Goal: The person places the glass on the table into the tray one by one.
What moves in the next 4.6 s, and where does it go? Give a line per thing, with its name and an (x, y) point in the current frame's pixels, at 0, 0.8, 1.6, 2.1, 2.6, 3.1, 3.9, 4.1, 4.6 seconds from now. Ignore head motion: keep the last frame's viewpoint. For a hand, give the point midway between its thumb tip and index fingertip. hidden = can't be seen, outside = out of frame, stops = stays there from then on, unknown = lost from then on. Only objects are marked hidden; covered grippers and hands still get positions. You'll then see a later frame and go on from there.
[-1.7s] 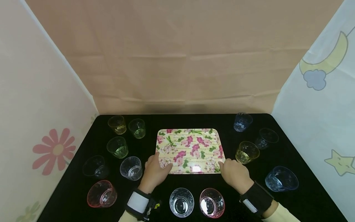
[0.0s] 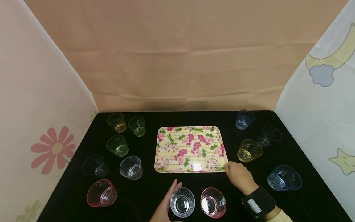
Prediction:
clear glass: (183, 202) (181, 200) (167, 147) (167, 132) (165, 128) stops
left hand: (182, 200) (185, 200) (172, 147) (172, 132) (169, 129) (167, 128) (162, 126) (170, 133) (190, 171)

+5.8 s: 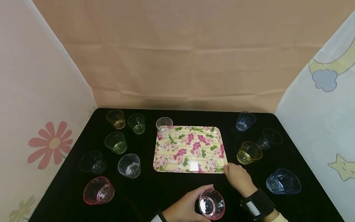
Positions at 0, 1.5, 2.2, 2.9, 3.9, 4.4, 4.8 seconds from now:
pink glass: (211, 204) (178, 158) (166, 146) (164, 145) (163, 143) stops
left hand: (216, 203) (183, 159) (170, 148) (168, 146) (166, 143) (166, 142) (163, 141)

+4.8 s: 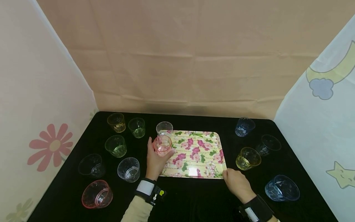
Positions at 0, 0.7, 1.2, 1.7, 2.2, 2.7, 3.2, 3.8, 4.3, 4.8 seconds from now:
pink glass: (98, 194) (98, 194) (98, 194) (98, 194) (98, 194) (98, 194) (97, 195) (103, 197) (136, 193) (158, 175)
left hand: (163, 145) (163, 151) (154, 162) (117, 170) (83, 186) (91, 194) (100, 192) (111, 193) (145, 192) (164, 175)

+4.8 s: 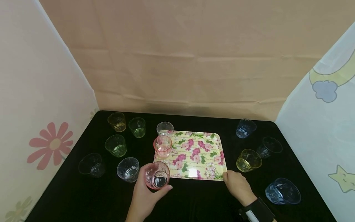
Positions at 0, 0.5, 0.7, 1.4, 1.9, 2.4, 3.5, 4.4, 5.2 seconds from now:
pink glass: (158, 176) (162, 166) (161, 165) stops
left hand: (164, 176) (168, 167) (167, 166) (167, 163) (167, 163) (167, 164) (155, 159) (153, 166) (155, 167)

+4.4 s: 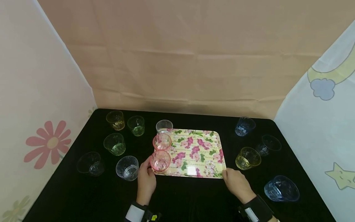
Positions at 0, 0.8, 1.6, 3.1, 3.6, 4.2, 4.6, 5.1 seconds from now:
blue glass: (281, 189) (281, 189) (281, 189) (281, 189) (279, 183) (236, 156) (209, 143) (193, 136)
right hand: (230, 179) (229, 178) (253, 178) (290, 189) (285, 182) (238, 156) (211, 144) (194, 137)

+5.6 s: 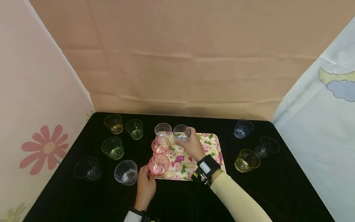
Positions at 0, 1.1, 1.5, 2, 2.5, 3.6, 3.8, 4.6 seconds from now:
right hand: (184, 134) (182, 133) (185, 131) (190, 129) (202, 147) (258, 158) (255, 160) (253, 161)

